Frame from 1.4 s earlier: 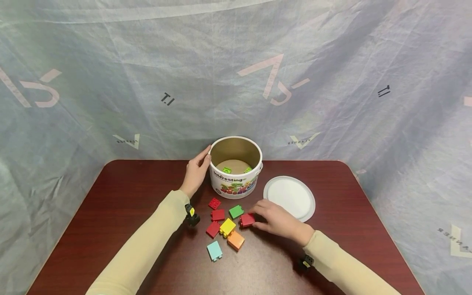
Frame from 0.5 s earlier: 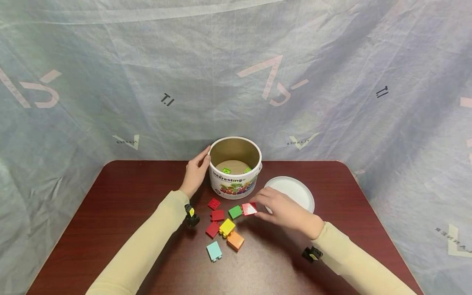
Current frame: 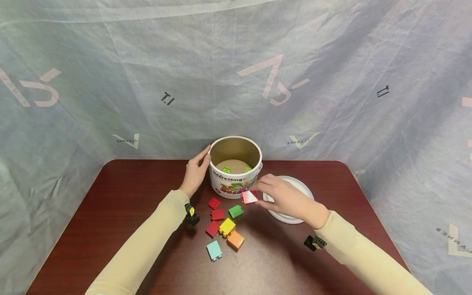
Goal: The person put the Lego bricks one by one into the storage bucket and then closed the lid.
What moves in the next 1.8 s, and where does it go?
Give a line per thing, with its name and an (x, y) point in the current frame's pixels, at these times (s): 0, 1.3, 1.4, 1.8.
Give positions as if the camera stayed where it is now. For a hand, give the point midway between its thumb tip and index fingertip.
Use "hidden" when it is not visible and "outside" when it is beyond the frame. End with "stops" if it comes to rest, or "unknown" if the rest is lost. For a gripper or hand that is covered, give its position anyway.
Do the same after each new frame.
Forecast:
red Lego brick: (249, 197) (238, 160) (238, 157) (240, 150)
right hand: (254, 198) (243, 161) (242, 158) (244, 150)

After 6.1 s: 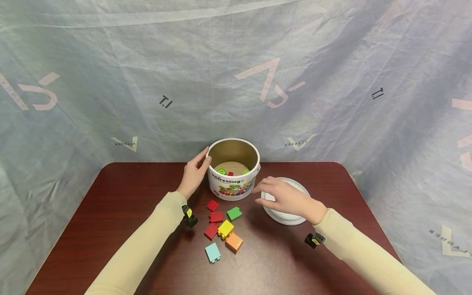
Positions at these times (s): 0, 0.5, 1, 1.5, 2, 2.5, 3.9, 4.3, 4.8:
right hand: (255, 199) (249, 209) (244, 211) (240, 210) (237, 211) (237, 211) (243, 213) (245, 211) (246, 210)

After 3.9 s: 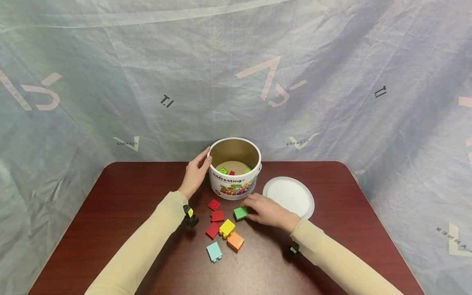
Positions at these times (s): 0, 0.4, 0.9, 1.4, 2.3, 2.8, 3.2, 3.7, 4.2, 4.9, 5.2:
green Lego brick: (240, 213) (243, 212) (243, 210) (244, 201) (244, 181) (242, 173) (236, 167) (233, 158) (232, 150) (231, 154) (230, 158)
right hand: (244, 212) (246, 211) (247, 210) (248, 202) (248, 182) (246, 173) (241, 167) (238, 158) (236, 150) (235, 156) (233, 156)

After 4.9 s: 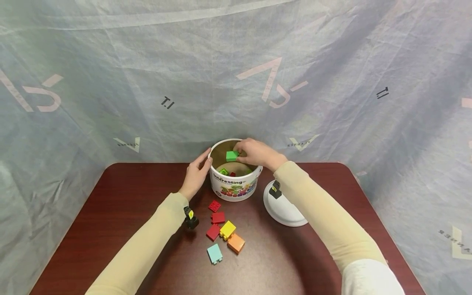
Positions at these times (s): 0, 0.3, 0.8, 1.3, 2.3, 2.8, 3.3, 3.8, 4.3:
green Lego brick: (232, 156) (231, 160) (239, 166) stops
right hand: (236, 157) (234, 158) (233, 158) (232, 163) (243, 184) (242, 204) (240, 220) (239, 232) (237, 240)

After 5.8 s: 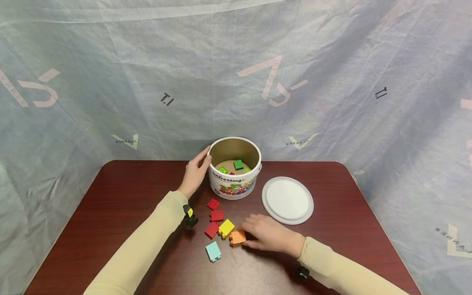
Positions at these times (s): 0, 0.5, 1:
orange Lego brick: (237, 238) (243, 232) (244, 214)
right hand: (242, 238) (246, 231) (249, 214)

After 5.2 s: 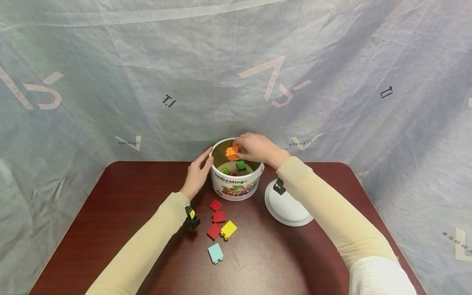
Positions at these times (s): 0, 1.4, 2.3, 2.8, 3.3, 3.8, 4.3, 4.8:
orange Lego brick: (233, 153) (235, 173) stops
right hand: (236, 152) (238, 161) (242, 180) (238, 196) (235, 211) (235, 219) (234, 222) (232, 224)

